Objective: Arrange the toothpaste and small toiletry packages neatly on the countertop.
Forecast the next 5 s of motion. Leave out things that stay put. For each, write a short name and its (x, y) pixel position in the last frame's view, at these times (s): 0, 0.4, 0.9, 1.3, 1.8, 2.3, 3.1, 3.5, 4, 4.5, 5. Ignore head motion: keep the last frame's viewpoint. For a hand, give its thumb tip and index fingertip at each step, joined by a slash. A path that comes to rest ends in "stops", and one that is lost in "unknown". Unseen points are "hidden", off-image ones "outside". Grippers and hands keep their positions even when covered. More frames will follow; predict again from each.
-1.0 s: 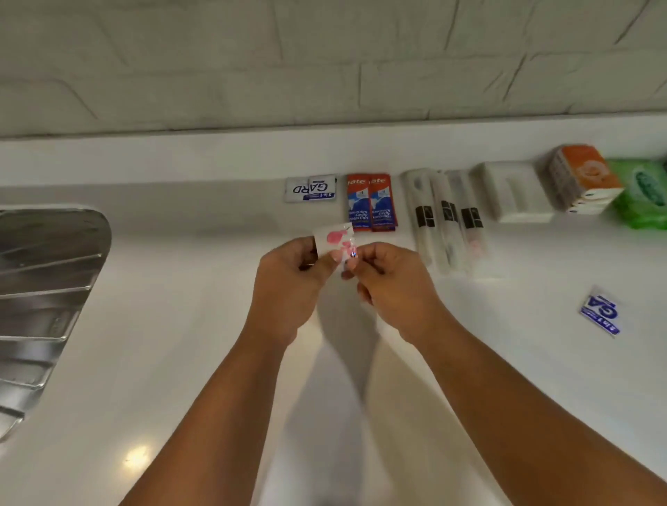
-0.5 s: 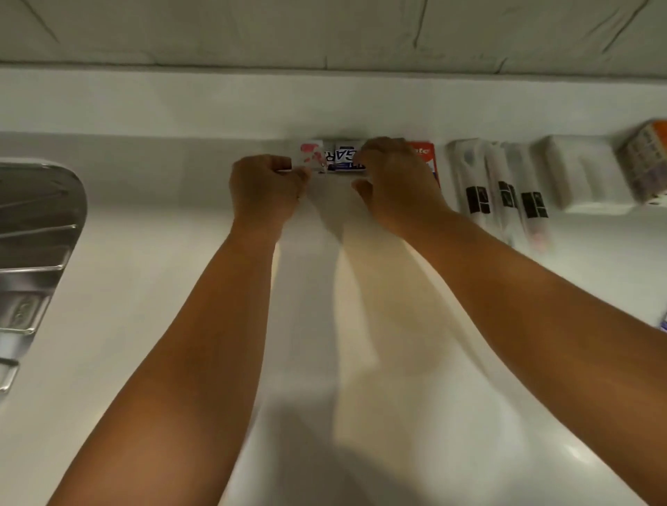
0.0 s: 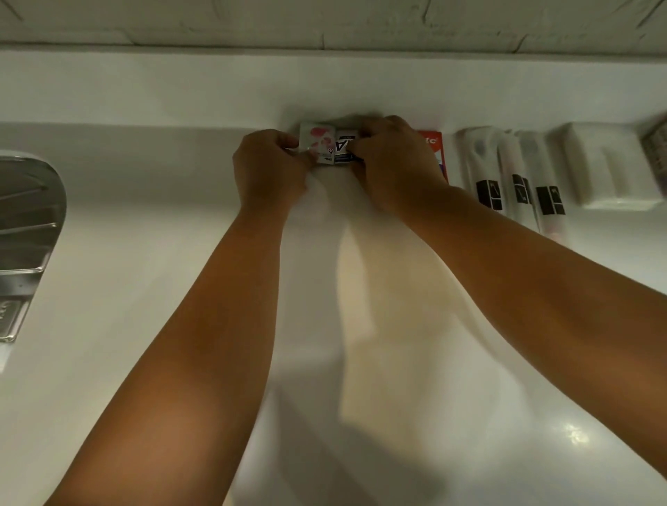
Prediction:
white sachet with blue RD lettering: hidden hidden outside outside outside outside (599, 304) (418, 197) (350, 133) (348, 144) (350, 144)
left hand: (321, 148)/(299, 144) (323, 151)/(301, 146) (631, 307)/(614, 280) outside outside outside (606, 322)/(610, 321) (412, 216)/(421, 214) (346, 140)/(339, 139) (332, 138)/(325, 148) (424, 183)/(421, 184)
right hand: (355, 159)/(354, 140) (381, 195)/(380, 173) outside outside outside outside (642, 305)/(635, 286) (441, 209)/(436, 212) (379, 157)/(382, 133) (363, 155)/(358, 148) (516, 232)/(506, 210)

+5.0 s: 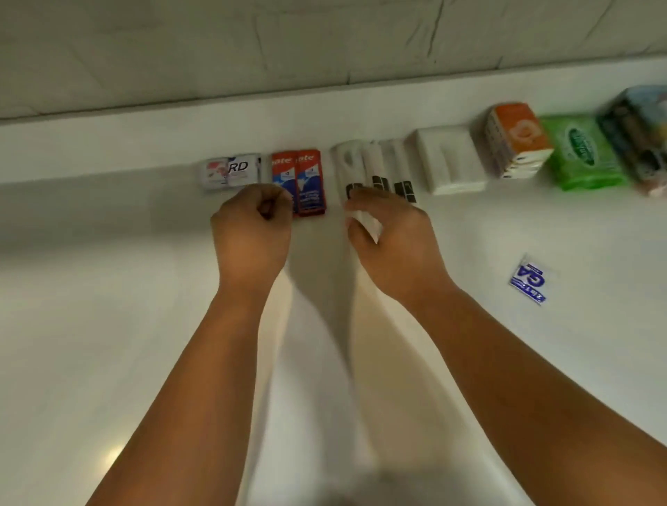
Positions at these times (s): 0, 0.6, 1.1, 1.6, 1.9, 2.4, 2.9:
white sachet with blue GA lettering: (533, 279) (533, 279) (536, 279) (488, 282) (384, 257) (213, 181) (216, 172)
left hand: (281, 193)/(285, 194) (531, 301)/(508, 272) (548, 295)/(530, 278) (495, 284)/(503, 275) (376, 269)/(372, 261) (200, 194)/(201, 193) (204, 172)/(202, 178)
right hand: (354, 222)/(346, 206) (577, 295)/(570, 269) (558, 296)/(558, 267) (507, 282)/(495, 273) (398, 263)/(396, 263) (252, 191)/(254, 173) (246, 179)/(242, 168)

